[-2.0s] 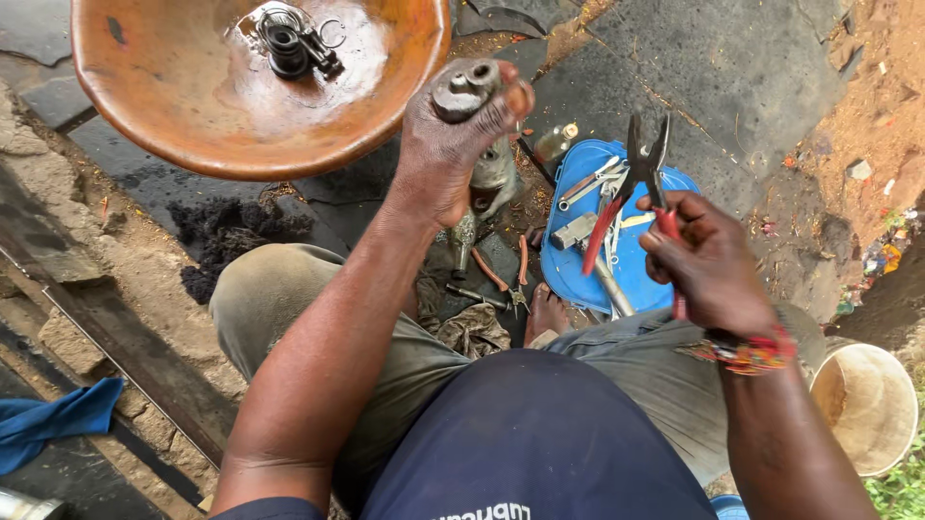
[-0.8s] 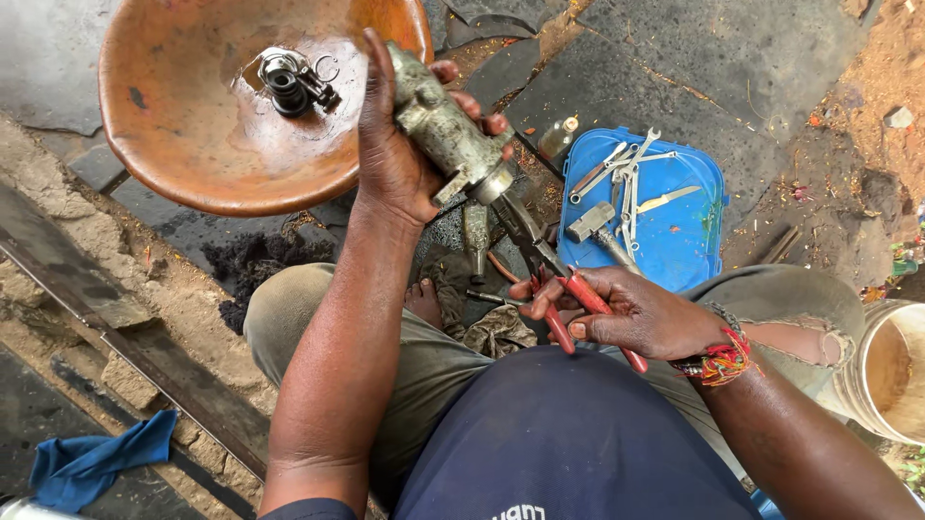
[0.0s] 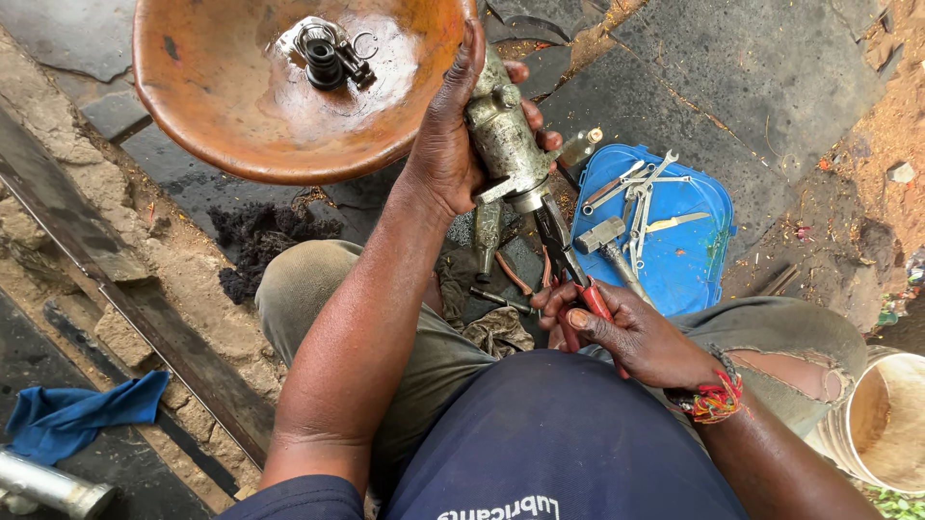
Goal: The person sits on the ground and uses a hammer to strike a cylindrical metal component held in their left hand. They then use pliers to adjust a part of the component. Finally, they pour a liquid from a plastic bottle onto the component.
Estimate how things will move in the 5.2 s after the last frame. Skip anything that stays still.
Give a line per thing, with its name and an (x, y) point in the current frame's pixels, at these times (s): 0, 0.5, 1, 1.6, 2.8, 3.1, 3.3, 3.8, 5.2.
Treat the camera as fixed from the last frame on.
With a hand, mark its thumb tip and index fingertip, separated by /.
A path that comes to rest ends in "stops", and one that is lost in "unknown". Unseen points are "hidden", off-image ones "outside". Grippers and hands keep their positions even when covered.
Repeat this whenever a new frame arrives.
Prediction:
cylindrical metal component: (503, 133) (508, 137) (507, 131) (509, 129) (470, 105) (498, 70) (494, 63) (470, 77) (450, 57)
red-handled pliers: (574, 277) (563, 271) (560, 264) (557, 259) (564, 185) (581, 210) (580, 226) (570, 201) (564, 224)
left hand: (461, 54)/(518, 75) (488, 53)/(517, 75) (499, 40)/(519, 81) (506, 43)/(514, 57) (403, 28)/(439, 48) (478, 52)/(485, 28) (547, 81)/(538, 70) (516, 60)/(494, 63) (503, 53)/(498, 44)
right hand: (570, 319)/(549, 318) (546, 322)/(541, 304) (542, 315)/(536, 293) (542, 300)/(540, 279) (595, 211)/(590, 179) (585, 235)/(590, 214) (576, 272)/(577, 246) (589, 219)/(592, 186) (572, 299)/(563, 269)

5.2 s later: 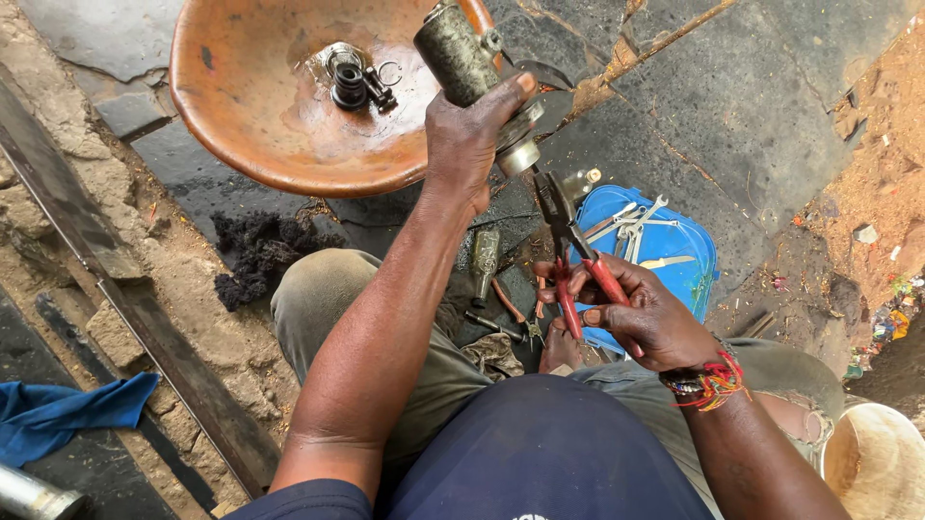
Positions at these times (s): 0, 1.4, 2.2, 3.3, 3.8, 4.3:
cylindrical metal component: (476, 87) (511, 100) (519, 101) (463, 70) (481, 73) (498, 81)
red-handled pliers: (572, 246) (564, 256) (567, 253) (558, 223) (555, 216) (549, 229)
left hand: (526, 87)/(519, 79) (557, 118)/(545, 102) (561, 109)/(547, 102) (513, 59)/(483, 81) (537, 79)/(487, 83) (522, 88)/(498, 82)
right hand: (578, 316)/(569, 288) (553, 291)/(555, 273) (570, 288)/(570, 261) (560, 279)/(546, 250) (555, 268)/(546, 243) (541, 286)/(529, 250)

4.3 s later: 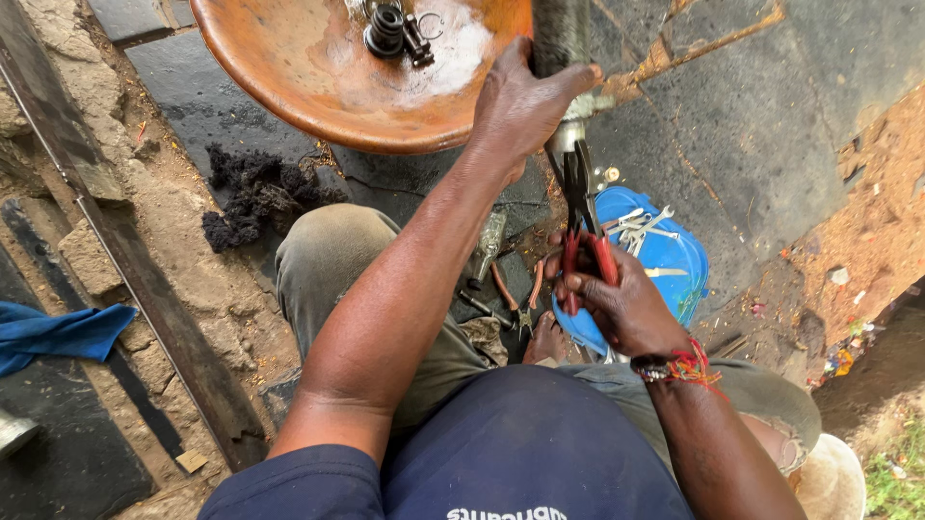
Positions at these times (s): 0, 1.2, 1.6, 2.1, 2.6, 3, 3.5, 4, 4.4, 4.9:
cylindrical metal component: (564, 61) (585, 99) (580, 106) (585, 103) (589, 67) (592, 62) (602, 72) (594, 79) (594, 77) (547, 57)
red-handled pliers: (582, 225) (626, 168) (609, 166) (607, 161) (652, 224) (671, 254) (642, 241) (616, 242) (617, 248) (607, 243)
left hand: (590, 73)/(560, 62) (614, 134)/(576, 116) (616, 139)/(573, 127) (616, 142)/(572, 127) (607, 88)/(614, 73) (609, 86)/(609, 76) (622, 103)/(615, 86) (630, 110)/(611, 90) (623, 101)/(611, 91) (551, 35)/(571, 48)
right hand: (565, 282)/(555, 243) (602, 182)/(605, 168) (581, 188)/(605, 182) (615, 176)/(596, 178) (611, 285)/(609, 256) (592, 313)/(590, 268) (574, 304)/(591, 243) (572, 291)/(586, 259) (566, 315)/(563, 273) (571, 307)/(564, 280)

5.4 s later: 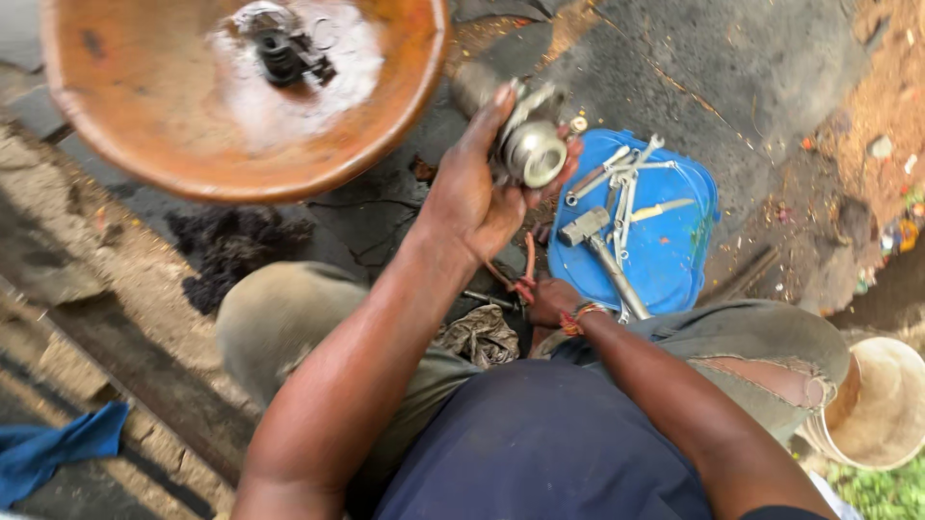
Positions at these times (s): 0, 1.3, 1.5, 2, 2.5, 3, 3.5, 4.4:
cylindrical metal component: (513, 127) (503, 176) (511, 165) (514, 161) stops
red-handled pliers: (526, 293) (509, 322) stops
small bottle of yellowish oil: (572, 129) (628, 82) (630, 111) (611, 113) (613, 108) (602, 110) stops
left hand: (498, 100)/(541, 115) (515, 150)/(536, 162) (520, 141)/(539, 158) (521, 137)/(537, 157) stops
right hand: (532, 311)/(543, 284) (613, 107)/(608, 83) (604, 140)/(616, 108) (582, 144)/(603, 109) (583, 137)/(611, 97) (574, 141)/(605, 97) (573, 137)/(603, 96) (581, 132)/(610, 92)

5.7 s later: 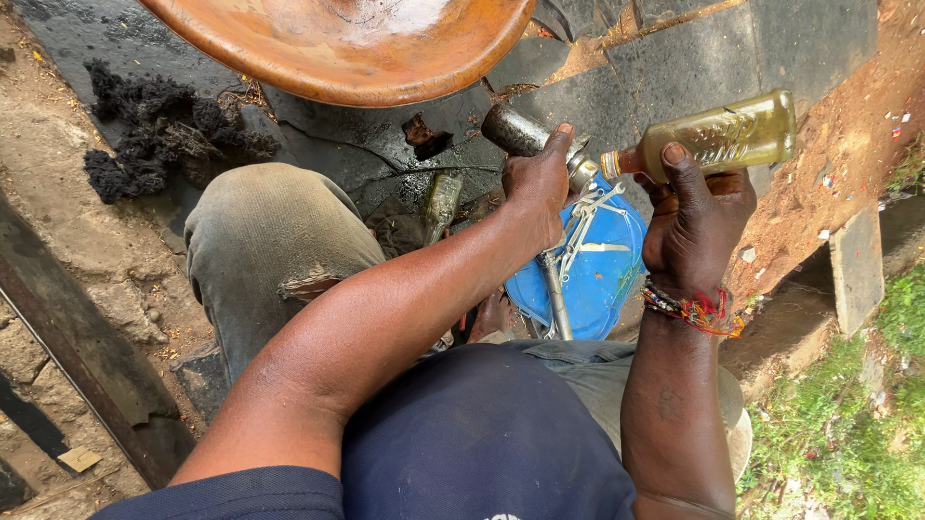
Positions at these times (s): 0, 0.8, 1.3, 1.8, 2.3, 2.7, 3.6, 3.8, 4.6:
cylindrical metal component: (539, 146) (536, 146) (522, 152) (495, 162) (487, 164) (493, 167) (607, 201) (604, 208) (526, 224)
small bottle of yellowish oil: (708, 139) (712, 144) (618, 184) (550, 175) (552, 151) (562, 156) stops
left hand: (567, 125)/(545, 152) (566, 128)/(547, 153) (547, 133)/(546, 158) (506, 144)/(518, 161) (496, 142)/(510, 166) (501, 145)/(516, 171) (577, 166)/(561, 213) (576, 253)/(585, 183) (509, 237)/(506, 179)
right hand: (676, 150)/(691, 133) (686, 150)/(692, 137) (641, 175)/(608, 177) (553, 176)/(548, 184) (552, 156)/(572, 145) (574, 143)/(605, 107) (596, 214)/(619, 181) (596, 216)/(610, 191) (508, 243)/(521, 202)

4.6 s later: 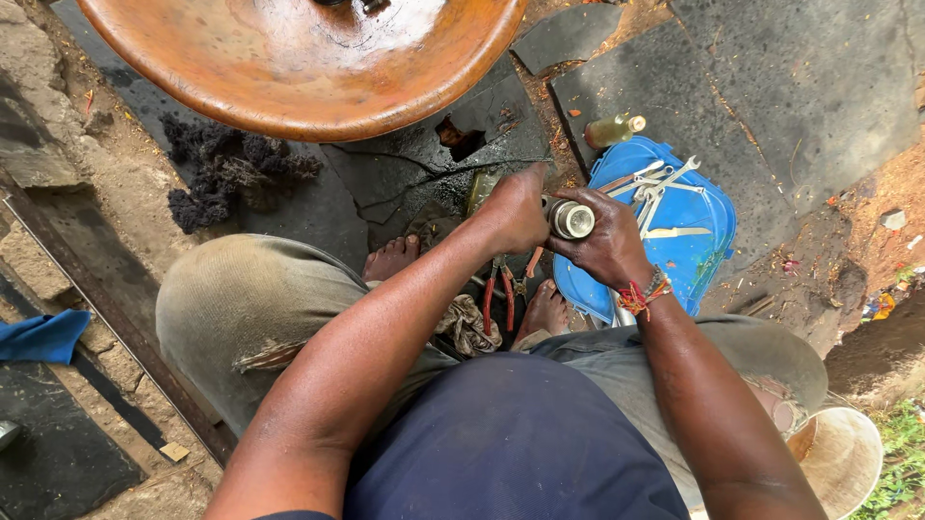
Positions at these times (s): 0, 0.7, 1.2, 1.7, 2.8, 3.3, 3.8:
cylindrical metal component: (564, 217) (555, 72) (547, 68) (551, 73) (517, 104) (513, 111) (528, 136)
left hand: (547, 230)/(542, 169) (520, 241)/(514, 244) (514, 243)/(515, 242) (516, 243)/(514, 244) (518, 236)/(510, 243) (518, 247)/(514, 245) (503, 234)/(498, 213)
right hand: (542, 239)/(554, 195) (520, 76)/(540, 68) (508, 70)/(527, 55) (522, 75)/(544, 57) (483, 113)/(504, 91) (480, 118)/(503, 93) (525, 134)/(531, 119)

